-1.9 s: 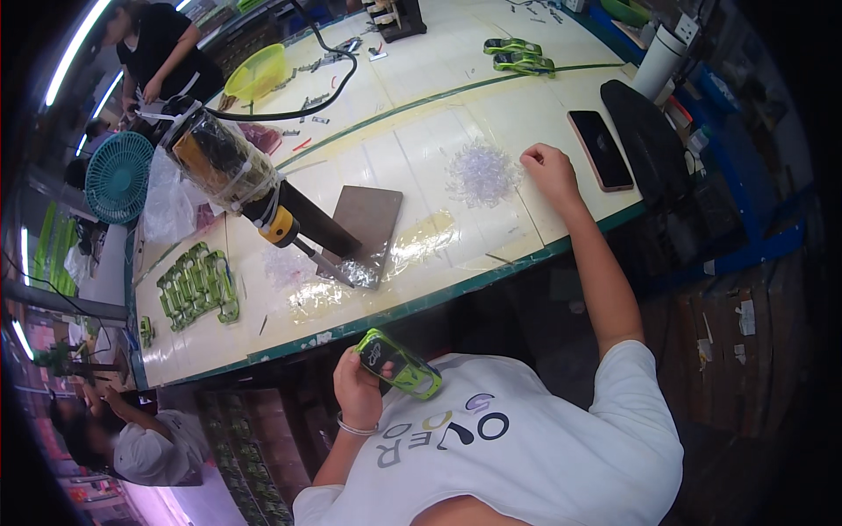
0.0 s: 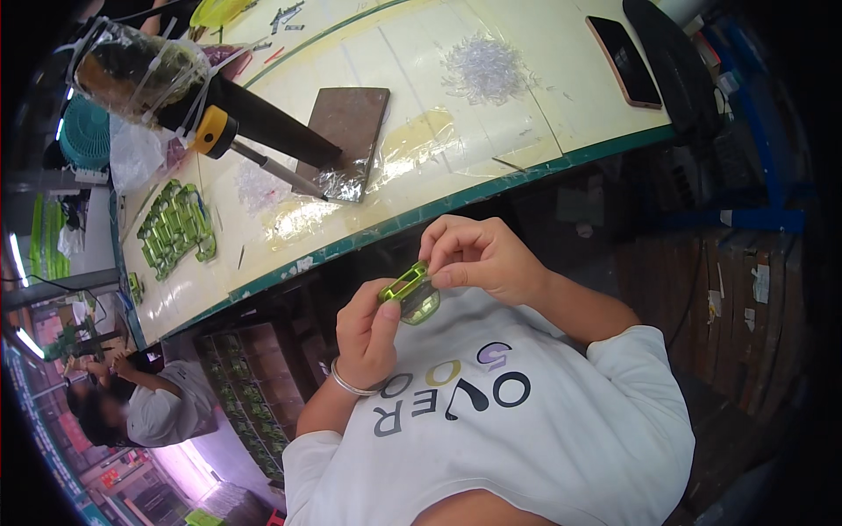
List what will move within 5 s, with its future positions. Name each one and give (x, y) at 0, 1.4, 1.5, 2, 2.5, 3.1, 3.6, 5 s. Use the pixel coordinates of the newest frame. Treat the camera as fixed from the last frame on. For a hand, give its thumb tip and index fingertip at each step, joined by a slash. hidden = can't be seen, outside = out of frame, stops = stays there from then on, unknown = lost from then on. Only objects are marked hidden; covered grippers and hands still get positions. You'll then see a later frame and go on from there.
green toy car shell: (412, 293) (350, 330) (346, 329) (364, 338) (361, 348) (383, 326) (348, 254) (343, 257)
left hand: (392, 301)/(402, 285) (373, 303)/(382, 285) (369, 300)/(376, 281) (386, 301)/(390, 282) (389, 304)/(374, 270) (390, 326)/(381, 240) (367, 281)/(342, 191) (373, 248)/(358, 177)
right hand: (438, 284)/(433, 275) (404, 286)/(391, 260) (398, 298)/(382, 261) (401, 316)/(385, 265) (404, 324)/(378, 302) (419, 260)/(393, 230) (387, 185)/(348, 200) (408, 161)/(355, 191)

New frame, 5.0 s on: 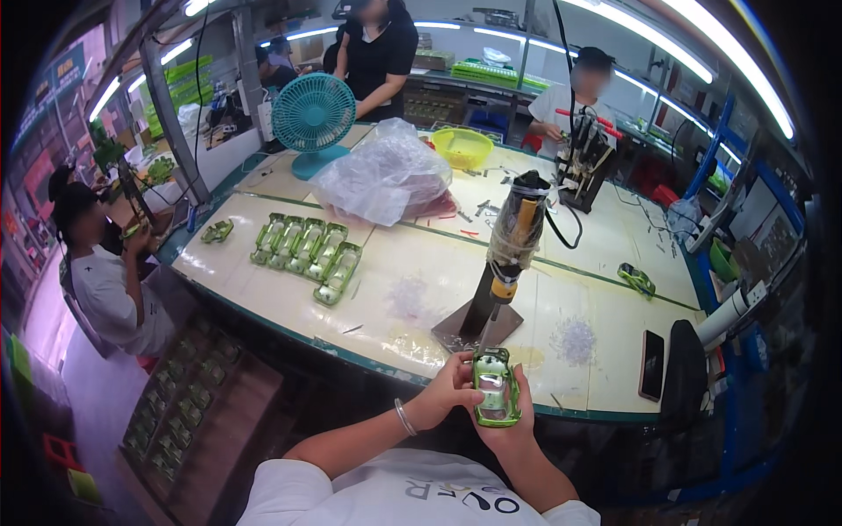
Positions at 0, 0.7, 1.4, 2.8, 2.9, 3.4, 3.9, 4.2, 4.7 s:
green toy car shell: (495, 388) (492, 390) (502, 385) (609, 298) (610, 294) (616, 284) (623, 293) stops
green toy car shell: (338, 272) (338, 272) (338, 272) (338, 272) (338, 272) (338, 272) (341, 268) (376, 349) (449, 422)
left hand: (483, 397)/(481, 353) (469, 428)/(452, 358) (469, 447)/(457, 356) (358, 320)/(355, 321) (357, 321)/(354, 322) (358, 317)/(355, 316) (328, 298)/(330, 287) (348, 351)/(351, 354) (390, 318)/(390, 311)
right hand: (519, 365)/(484, 361) (504, 362)/(479, 363) (508, 358)/(485, 364) (611, 313)/(614, 292) (612, 307)/(614, 287) (621, 292)/(624, 278) (515, 417)/(515, 407) (443, 434)/(445, 401) (438, 449)/(453, 404)

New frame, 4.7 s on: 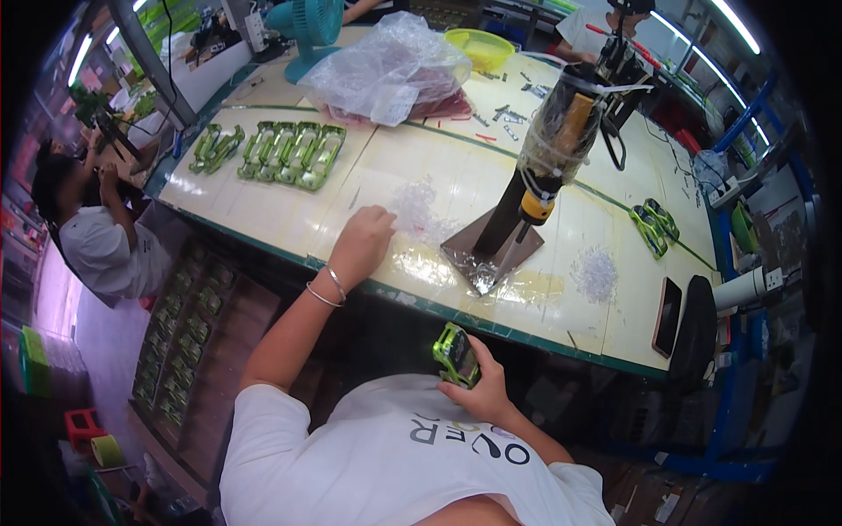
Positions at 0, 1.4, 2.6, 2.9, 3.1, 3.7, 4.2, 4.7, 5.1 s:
green toy car shell: (455, 356) (462, 354) (454, 365) (471, 360) (479, 370) (513, 400) (516, 361) (489, 338) (486, 340)
left hand: (392, 232)/(393, 225) (379, 227)/(381, 221) (364, 228)/(365, 217) (365, 231)/(365, 221) (367, 232)/(367, 222) (365, 235)/(367, 224) (397, 278)/(400, 259) (457, 348)/(470, 325) (450, 351)/(464, 330)
right hand: (441, 385)/(461, 335) (449, 382)/(458, 344) (443, 392)/(452, 348) (457, 385)/(461, 343) (471, 397)/(472, 357) (515, 426)/(496, 395) (501, 390)/(514, 338) (479, 368)/(497, 315) (477, 370)/(494, 317)

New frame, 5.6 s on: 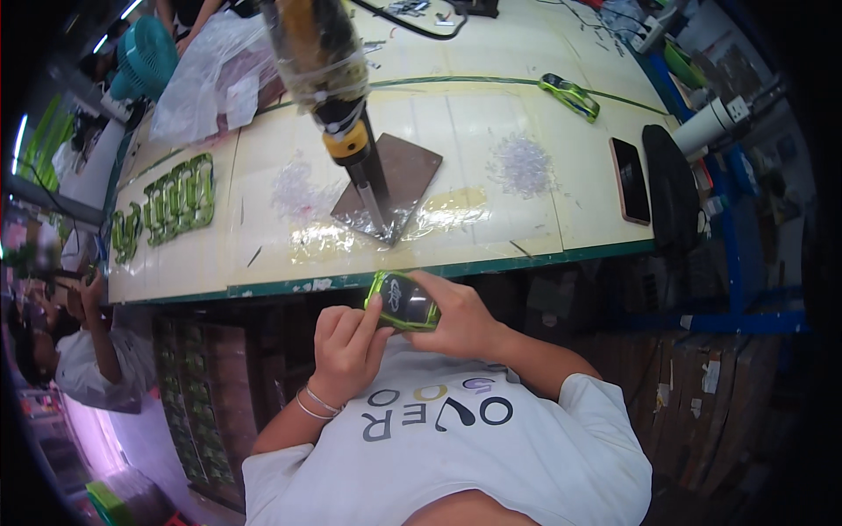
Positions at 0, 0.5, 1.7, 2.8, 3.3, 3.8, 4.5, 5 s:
green toy car shell: (403, 302) (424, 323) (423, 326) (422, 330) (428, 330) (428, 328) (422, 326) (412, 308)
left hand: (385, 329)/(380, 298) (376, 307)/(398, 305) (384, 310)/(401, 309) (387, 314)/(405, 312) (393, 315)/(411, 312) (395, 314)/(413, 311) (395, 311)/(412, 311) (387, 305)/(403, 298)
right hand: (413, 333)/(409, 277) (463, 299)/(477, 257) (579, 205)/(577, 194) (585, 191)/(582, 186) (593, 189)/(589, 180) (593, 190)/(591, 185) (592, 193)/(593, 188) (514, 255)/(513, 247)

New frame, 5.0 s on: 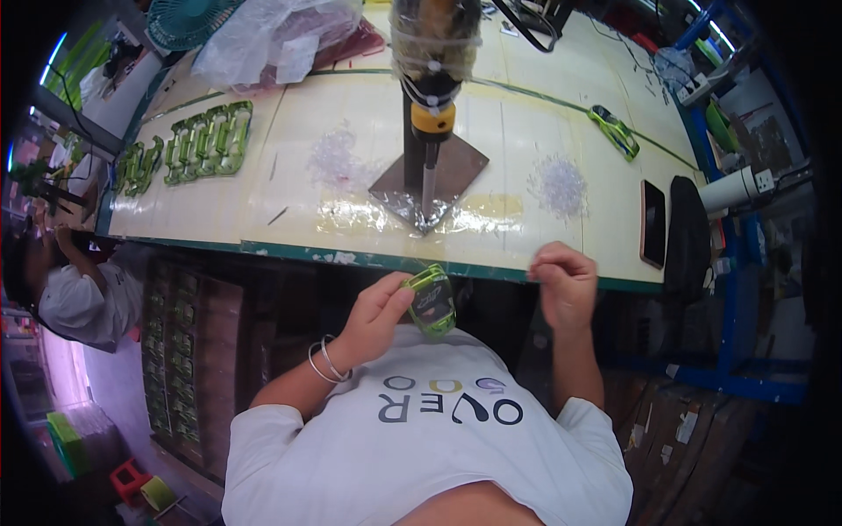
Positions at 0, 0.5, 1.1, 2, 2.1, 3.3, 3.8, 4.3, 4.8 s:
green toy car shell: (432, 300) (444, 305) (436, 322) (429, 314) (429, 314) (459, 265) (462, 273) (457, 270) (472, 249)
left hand: (409, 292)/(424, 288) (422, 300)/(431, 291) (431, 314)/(434, 311) (422, 334)/(409, 268) (422, 338)/(410, 267) (438, 304)/(421, 217) (443, 300)/(429, 222) (442, 299)/(416, 219) (434, 341)/(401, 227)
right hand: (540, 268)/(542, 260) (467, 288)/(465, 283) (466, 301)/(466, 295) (418, 334)/(410, 315) (418, 335)/(410, 316) (473, 244)/(443, 212) (483, 246)/(449, 217) (478, 240)/(447, 219) (478, 218)/(446, 225)

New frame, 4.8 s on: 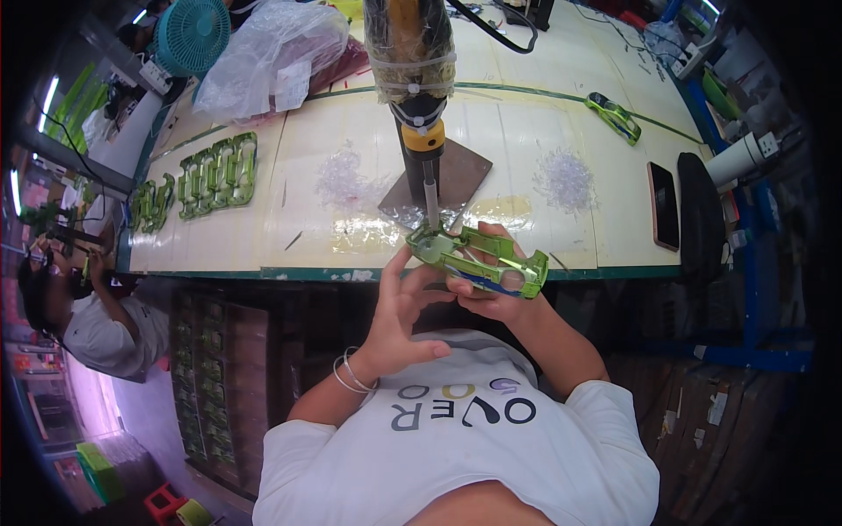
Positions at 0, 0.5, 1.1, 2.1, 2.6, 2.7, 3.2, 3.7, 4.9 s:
green toy car shell: (476, 259) (478, 258) (479, 278) (619, 144) (604, 165) stops
green toy car shell: (243, 168) (243, 168) (243, 168) (243, 168) (259, 204) (284, 263) (446, 319) (456, 324) (470, 323)
left hand: (453, 349)/(412, 241) (454, 361)/(411, 243) (443, 354)/(415, 264) (269, 203)/(255, 187) (271, 223)/(267, 225) (290, 262)/(290, 268) (321, 184)/(321, 178) (326, 169)/(327, 171) (316, 218)/(311, 209)
right hand: (486, 224)/(455, 235) (490, 222)/(463, 236) (487, 246)/(451, 265) (635, 165)/(639, 150) (543, 288)/(547, 267) (473, 334)/(472, 299) (434, 346)/(445, 278) (445, 345)/(455, 283) (459, 338)/(468, 285)

